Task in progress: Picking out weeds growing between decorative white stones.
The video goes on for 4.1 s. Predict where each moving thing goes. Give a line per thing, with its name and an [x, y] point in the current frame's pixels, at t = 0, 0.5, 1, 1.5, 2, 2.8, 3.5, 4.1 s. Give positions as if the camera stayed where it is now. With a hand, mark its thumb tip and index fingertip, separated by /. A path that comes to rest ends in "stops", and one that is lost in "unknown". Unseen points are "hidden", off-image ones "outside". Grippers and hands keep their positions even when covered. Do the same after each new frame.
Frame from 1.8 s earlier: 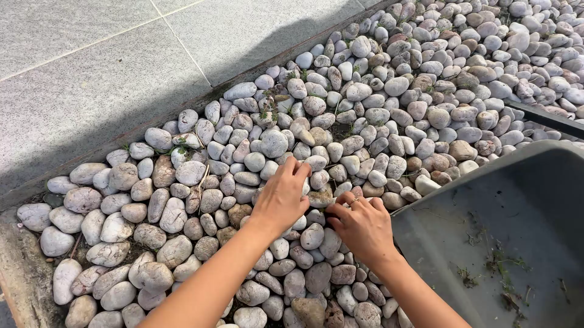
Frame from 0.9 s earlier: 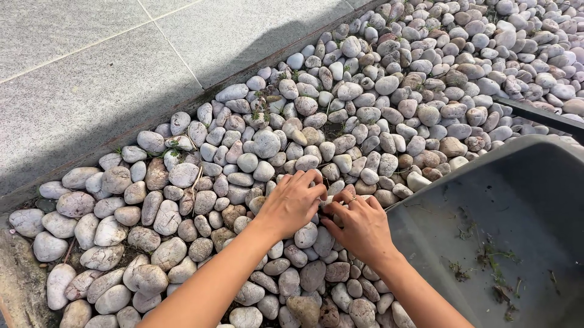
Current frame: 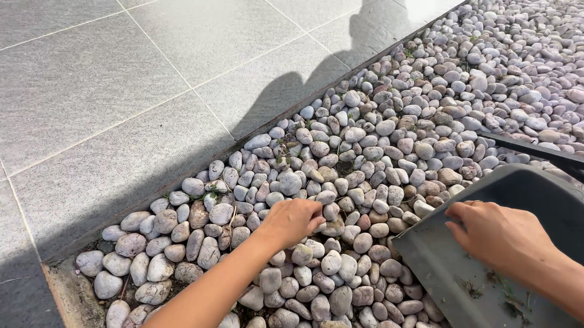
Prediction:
thin dry weed stem: hidden hidden hidden hidden hidden hidden [211, 168] [212, 183]
left hand: [324, 222]/[313, 217] [227, 206]/[211, 190] [218, 183]/[220, 175] [198, 192]/[200, 178] [202, 181]/[201, 179] [226, 183]/[231, 181] [184, 186]/[186, 185] [180, 191]/[179, 193]
right hand: [453, 227]/[454, 217] [264, 189]/[268, 184] [226, 183]/[219, 166] [221, 185]/[212, 168] [235, 194]/[235, 180] [245, 177]/[246, 170] [221, 168]/[224, 165] [211, 188]/[226, 179]

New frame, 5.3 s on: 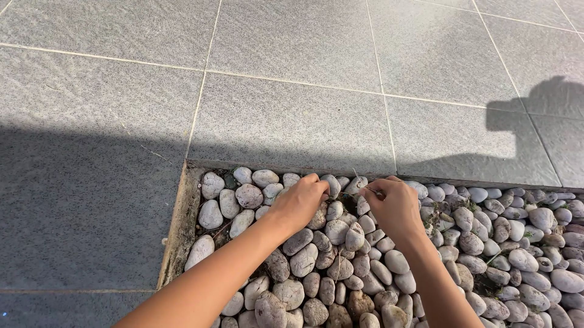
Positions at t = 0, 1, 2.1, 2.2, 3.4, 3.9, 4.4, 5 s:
thin dry weed stem: [360, 185] outside outside outside hidden hidden hidden hidden
left hand: [318, 198]/[320, 197] outside outside outside [321, 224]/[328, 218] [317, 230]/[327, 217] [311, 229]/[326, 218] [314, 227]/[335, 210]
right hand: [363, 190]/[372, 189] outside outside outside [327, 245]/[341, 239] [332, 254]/[344, 237] [336, 238]/[347, 239] [341, 233]/[343, 234]

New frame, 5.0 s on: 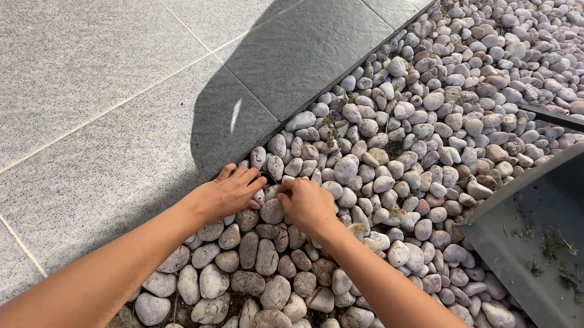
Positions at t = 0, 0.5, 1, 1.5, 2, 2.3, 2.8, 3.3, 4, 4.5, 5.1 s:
round stone with dirty brown underside: hidden hidden [267, 202] [271, 209] [271, 206] [281, 207] [289, 221] [310, 268] stops
white rounded stone: hidden [238, 176] [234, 171] [240, 178] [216, 189] [216, 189] [216, 189] hidden hidden hidden [230, 200]
left hand: [257, 208]/[262, 179] [255, 238]/[246, 218] [222, 184]/[248, 169] [224, 186]/[241, 173] [213, 216]/[227, 197] [203, 216]/[213, 207] [214, 219]/[190, 224] [233, 213]/[234, 203] [247, 206]/[246, 196] [245, 206]/[246, 193] [234, 203]/[234, 192]
right hand: [280, 196]/[282, 194] [275, 202]/[273, 196] [271, 213]/[264, 193] [273, 223]/[270, 196] [276, 206]/[275, 195] [286, 206]/[283, 193] [293, 218]/[290, 204] [294, 187]/[291, 186] [291, 203]/[297, 198] [296, 202]/[297, 201] [294, 193]/[293, 188]

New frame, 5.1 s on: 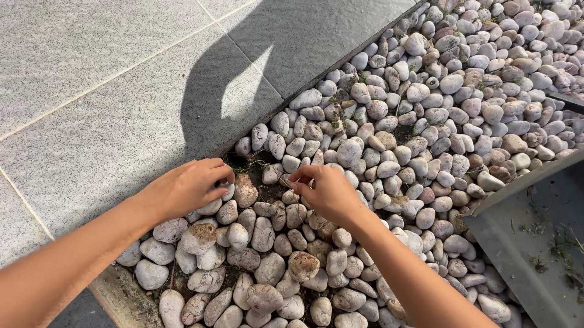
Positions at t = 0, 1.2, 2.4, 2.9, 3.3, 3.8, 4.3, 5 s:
green weed with long pale root: [250, 165] [251, 166] [249, 159] [251, 158] [248, 161] [250, 163] [263, 161] [266, 161]
white rounded stone: [225, 190] [224, 171] [221, 166] [223, 164] [223, 169] hidden hidden hidden
left hand: [229, 193]/[230, 181] [226, 199]/[229, 185] [219, 199]/[228, 173] [222, 198]/[228, 180] [224, 195]/[231, 180] [234, 179]/[243, 174] [245, 163]/[249, 174] [244, 163]/[253, 164]
right hand: [294, 187]/[293, 181] [290, 199]/[299, 191] [302, 184]/[303, 181] [299, 179]/[303, 174] [294, 179]/[294, 178] [269, 185]/[261, 178] [285, 176]/[275, 173] [285, 175]/[276, 171]

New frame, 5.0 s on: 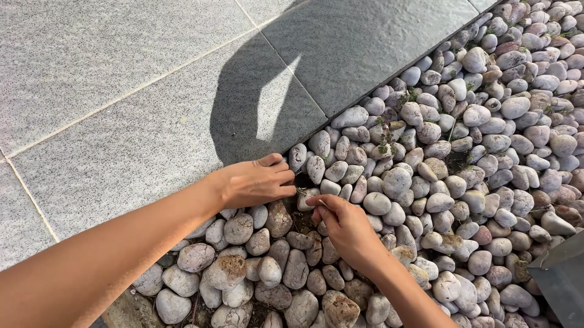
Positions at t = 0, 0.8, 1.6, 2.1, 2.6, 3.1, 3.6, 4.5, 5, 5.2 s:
green weed with long pale root: [299, 191] [288, 188] [286, 185] [284, 183] [287, 187] [297, 190] [314, 202] [322, 191] [324, 187] [323, 184]
left hand: [273, 190]/[283, 191] [260, 182]/[287, 179] [255, 177]/[289, 176] [248, 152]/[265, 143] [254, 177]/[283, 174] [255, 180]/[283, 173] [246, 189]/[260, 175] [250, 216]/[265, 189] [235, 216]/[239, 207] [239, 182]/[249, 189]
right hand: [321, 209]/[310, 203] [282, 192]/[290, 189] [276, 193]/[289, 197] [281, 198]/[287, 200] [288, 204]/[295, 206] [306, 203]/[320, 221] [324, 204]/[330, 225] [328, 197]/[318, 209] [330, 194]/[319, 207] [331, 191]/[320, 205]

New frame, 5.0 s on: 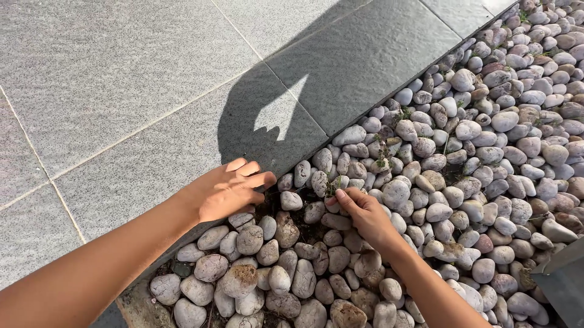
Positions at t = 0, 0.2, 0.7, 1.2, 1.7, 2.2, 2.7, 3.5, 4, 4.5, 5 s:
green weed with long pale root: [332, 187] [332, 184] [329, 185] [329, 185] [321, 192] [324, 197] [345, 199] [394, 195] outside outside outside
left hand: [253, 214]/[256, 206] [255, 186]/[264, 192] [251, 207]/[257, 201] [230, 172]/[251, 162] [278, 204]/[273, 198] [316, 200]/[314, 200] [282, 216]/[300, 195] [350, 222]/[355, 211] [552, 263]/[545, 255] [450, 264]/[448, 255] [377, 304]/[377, 278]
right hand: [338, 192]/[329, 206] [339, 189]/[329, 204] [337, 189]/[328, 203] [336, 190]/[327, 203] [327, 199]/[323, 208] [318, 212]/[323, 228] [343, 213]/[344, 224] [395, 211]/[402, 226] outside [575, 263]/[568, 249] [437, 286]/[426, 270]

